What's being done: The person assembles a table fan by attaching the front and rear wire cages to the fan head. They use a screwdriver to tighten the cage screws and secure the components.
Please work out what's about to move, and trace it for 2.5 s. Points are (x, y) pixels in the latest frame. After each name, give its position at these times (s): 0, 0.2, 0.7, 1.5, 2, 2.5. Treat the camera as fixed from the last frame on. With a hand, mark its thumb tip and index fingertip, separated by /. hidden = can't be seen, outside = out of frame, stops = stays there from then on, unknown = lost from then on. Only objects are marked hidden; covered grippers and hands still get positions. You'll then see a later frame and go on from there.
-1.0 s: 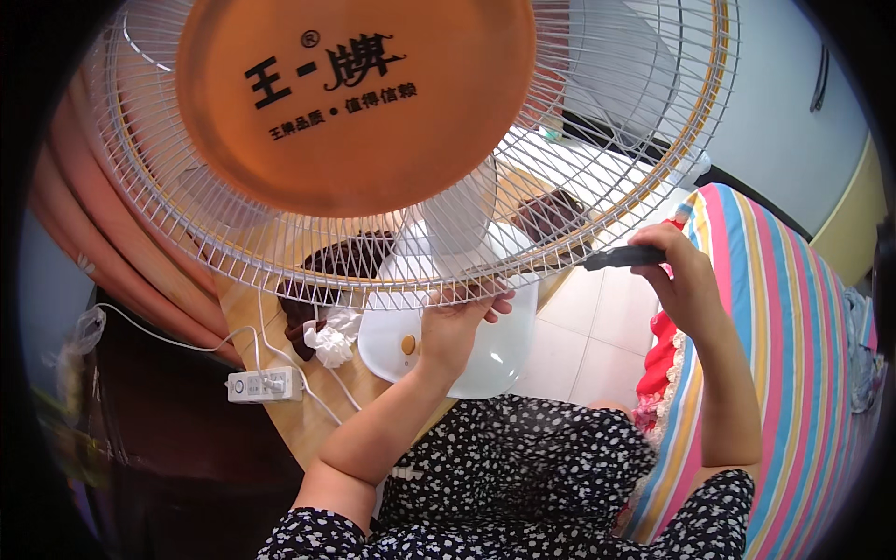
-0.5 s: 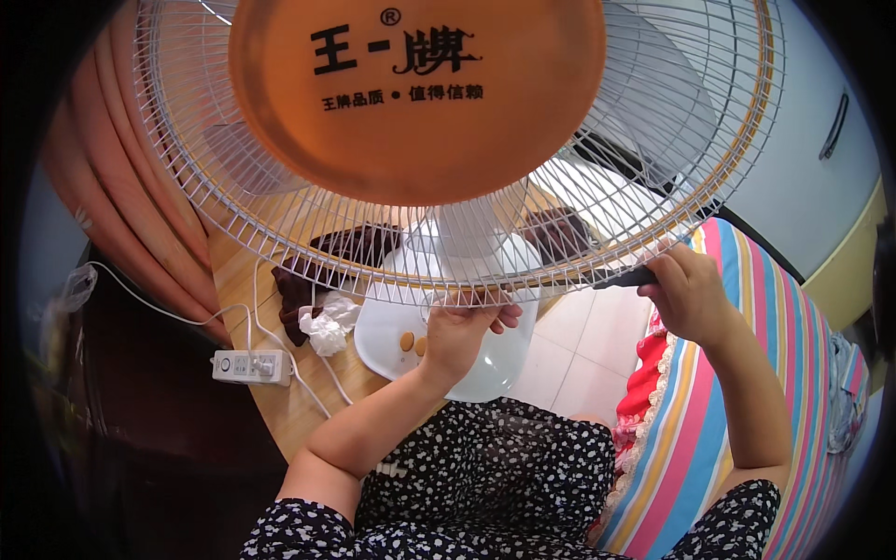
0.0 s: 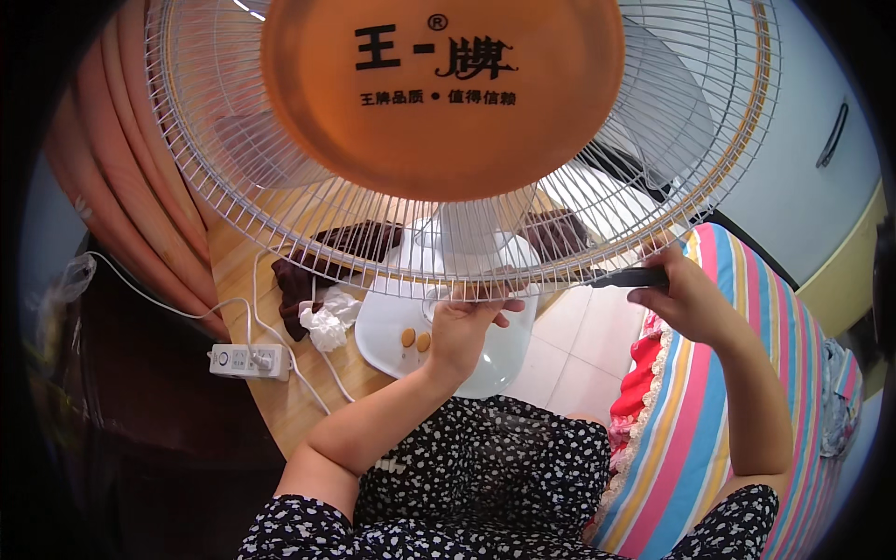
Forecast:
black-handled screwdriver: (616, 279) (620, 280) (598, 285) stops
right hand: (630, 289)/(648, 278) (636, 289)/(649, 267) (616, 278)/(621, 289) (619, 286)/(631, 286) (614, 292)/(624, 266) (609, 274)/(627, 289)

